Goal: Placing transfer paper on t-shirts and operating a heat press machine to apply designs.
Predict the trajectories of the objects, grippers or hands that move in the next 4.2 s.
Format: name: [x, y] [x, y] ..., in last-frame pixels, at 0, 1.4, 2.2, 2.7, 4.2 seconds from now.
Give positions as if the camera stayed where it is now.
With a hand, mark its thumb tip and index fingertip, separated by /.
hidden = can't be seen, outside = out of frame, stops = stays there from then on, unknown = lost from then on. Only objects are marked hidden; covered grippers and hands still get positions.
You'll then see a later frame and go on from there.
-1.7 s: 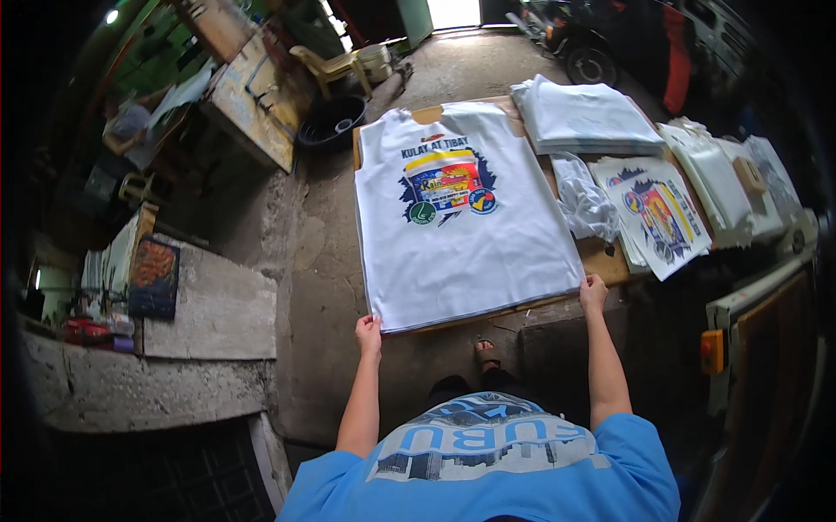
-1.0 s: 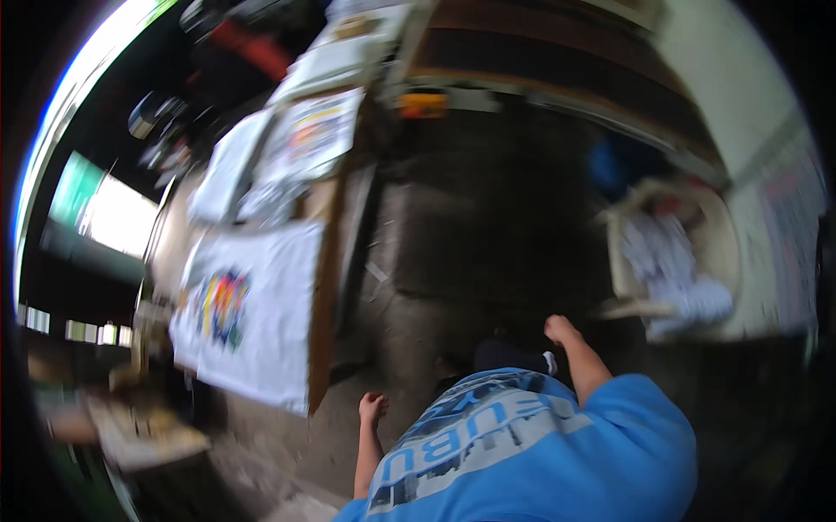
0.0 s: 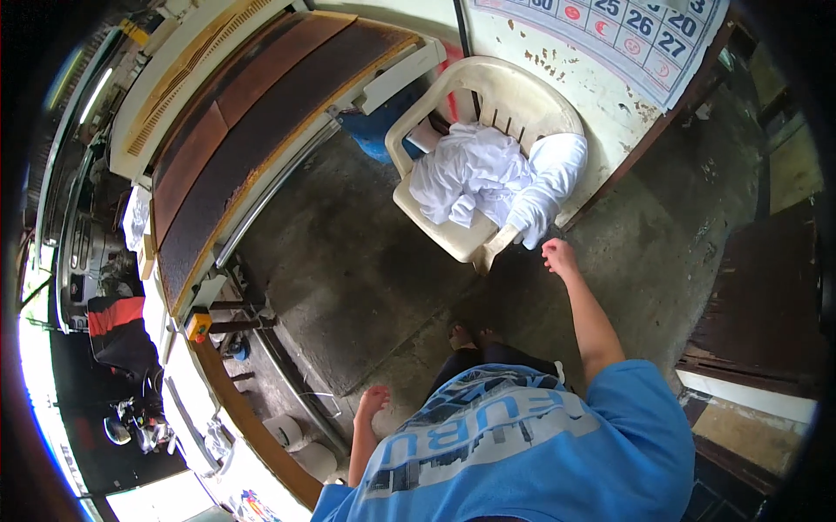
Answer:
white sleeveless shirt panel: [549, 183] [555, 160] [506, 122] [474, 243] [263, 415]
white sleeveless shirt panel: hidden [567, 159] [554, 108] [513, 182] [391, 183]
left hand: [384, 393]/[386, 390] [486, 242]/[481, 235] [489, 109]/[491, 109] [430, 232]/[440, 221] [202, 446]/[204, 433]
right hand: [546, 249]/[544, 251] [571, 105]/[572, 110] [537, 33]/[544, 39] [453, 143]/[446, 151] [371, 17]/[362, 25]

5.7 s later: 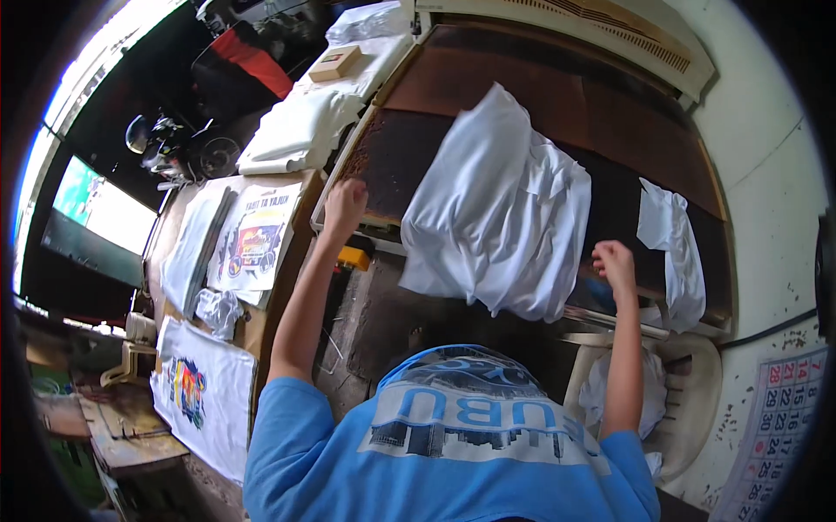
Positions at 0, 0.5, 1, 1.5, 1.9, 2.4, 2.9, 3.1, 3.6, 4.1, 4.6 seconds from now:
white sleeveless shirt panel: [499, 215] [504, 218] [453, 174] [476, 111] outside [487, 98] [485, 110] [486, 114] stops
left hand: [368, 189]/[366, 183] [417, 243]/[403, 246] [268, 107]/[279, 100] outside outside [390, 95]/[391, 99] [373, 131]/[374, 121] [371, 139]/[374, 133] [353, 152]/[352, 148] [378, 193]/[382, 191] [592, 260]/[591, 257]
right hand: [602, 241]/[600, 243] [566, 291]/[571, 301] [719, 231]/[707, 215] [639, 16]/[629, 16] [632, 13]/[627, 12] [585, 125]/[583, 131] [594, 169]/[597, 179] [595, 177]/[597, 186] [600, 205]/[604, 209] [609, 286]/[611, 287] [675, 352]/[679, 351]

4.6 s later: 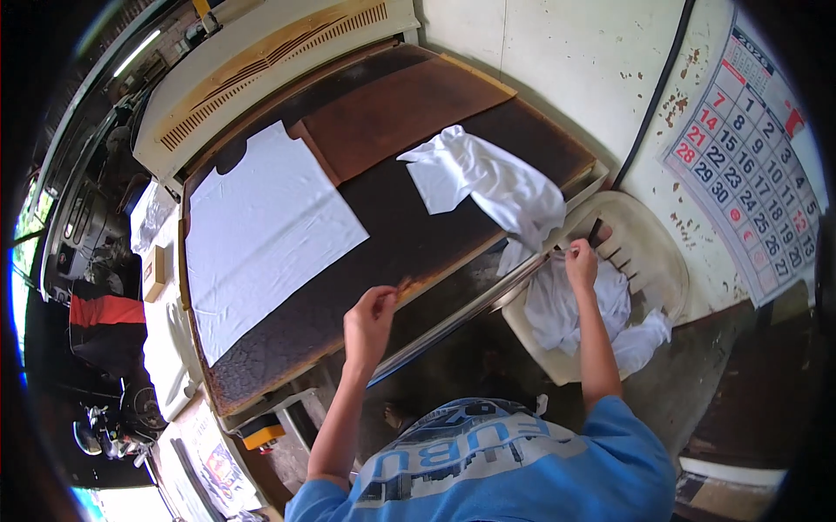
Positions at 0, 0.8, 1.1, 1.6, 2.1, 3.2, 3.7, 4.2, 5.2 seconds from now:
white sleeveless shirt panel: [486, 180] [529, 197] [537, 156] [508, 188] [407, 145] [384, 108] [365, 38] [403, 96] [417, 125]
left hand: [390, 299]/[390, 294] [465, 188]/[474, 195] [456, 142]/[467, 145] [342, 242]/[345, 246] [151, 185]/[164, 185] [125, 79]/[135, 71] [240, 38]/[216, 35] [329, 132]/[313, 127] [378, 207]/[375, 206]
right hand: [570, 249]/[573, 244] [618, 184]/[616, 187] [624, 120]/[611, 117] [639, 64]/[615, 64] outside outside outside [489, 51]/[488, 53] [530, 118]/[536, 117]

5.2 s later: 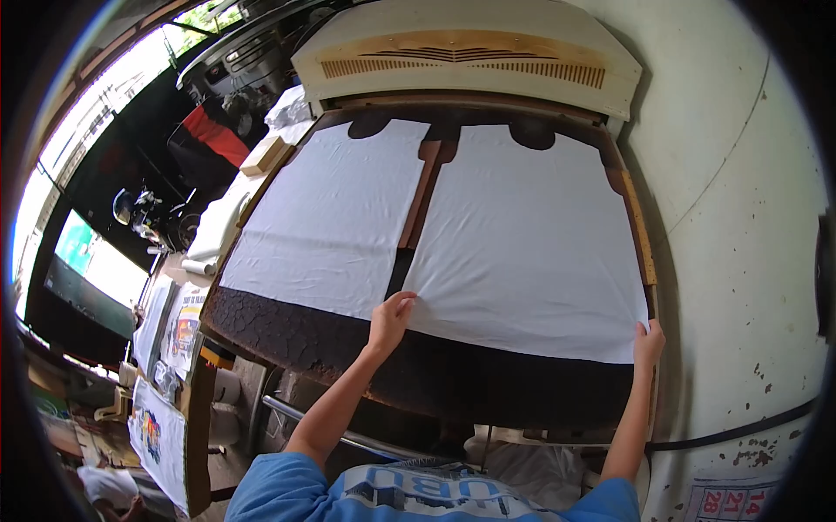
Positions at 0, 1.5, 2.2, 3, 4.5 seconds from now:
printed transfer paper sheet: [184, 329] [184, 329] [184, 329] [132, 285] [332, 193]
left hand: [410, 303]/[412, 297] [193, 444]/[198, 441] [201, 364]/[196, 359] [107, 290]/[109, 283] [280, 223]/[283, 219]
right hand: [642, 323]/[649, 326] [207, 361]/[203, 362] [190, 340]/[187, 338] [166, 298]/[160, 309] [363, 228]/[371, 217]

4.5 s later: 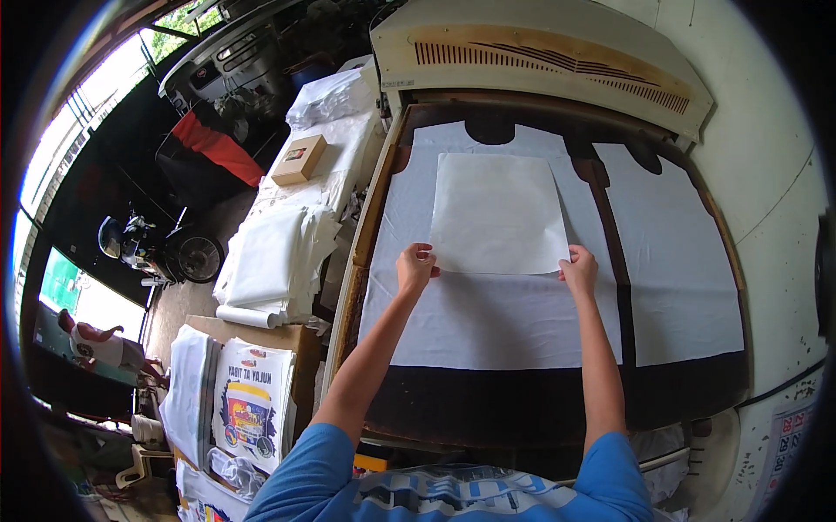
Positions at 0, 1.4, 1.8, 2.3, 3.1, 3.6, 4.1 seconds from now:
printed transfer paper sheet: [252, 402] [252, 402] [265, 396] [210, 380] outside [701, 433] [765, 210]
left hand: [432, 255]/[430, 249] [285, 399]/[270, 389] [285, 459]/[285, 455] [221, 457]/[215, 449] outside [652, 460]/[659, 436] [728, 242]/[735, 218]
right hand: [566, 261]/[568, 248] [616, 330]/[617, 322] [510, 392]/[513, 383] [353, 472]/[352, 467] outside [764, 428]/[768, 408] [802, 262]/[803, 247]

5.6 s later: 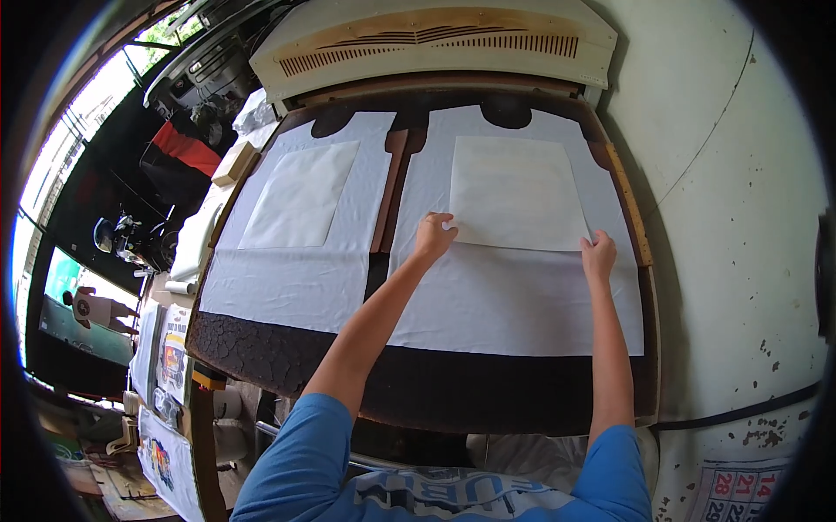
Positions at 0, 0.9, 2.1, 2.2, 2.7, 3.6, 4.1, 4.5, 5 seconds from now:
brown sliding heat press tray with metal handle: [411, 261] [411, 261] [391, 253] [388, 246] [397, 221] [407, 150] [405, 130] [416, 119] [398, 108]
left hand: [453, 230]/[451, 218] [425, 302]/[428, 284] [300, 410]/[299, 407] [301, 403]/[300, 400] [315, 332]/[312, 334] [260, 306]/[260, 303] [264, 306]/[272, 315] [263, 307]/[270, 316] [262, 309]/[271, 324]
right hand: [589, 239]/[594, 232] [597, 278]/[593, 267] [441, 434]/[443, 444] [441, 428]/[444, 437] [453, 339]/[461, 350] [377, 209]/[384, 211] [403, 162]/[411, 171] [411, 132]/[423, 140] [416, 107]/[428, 112]

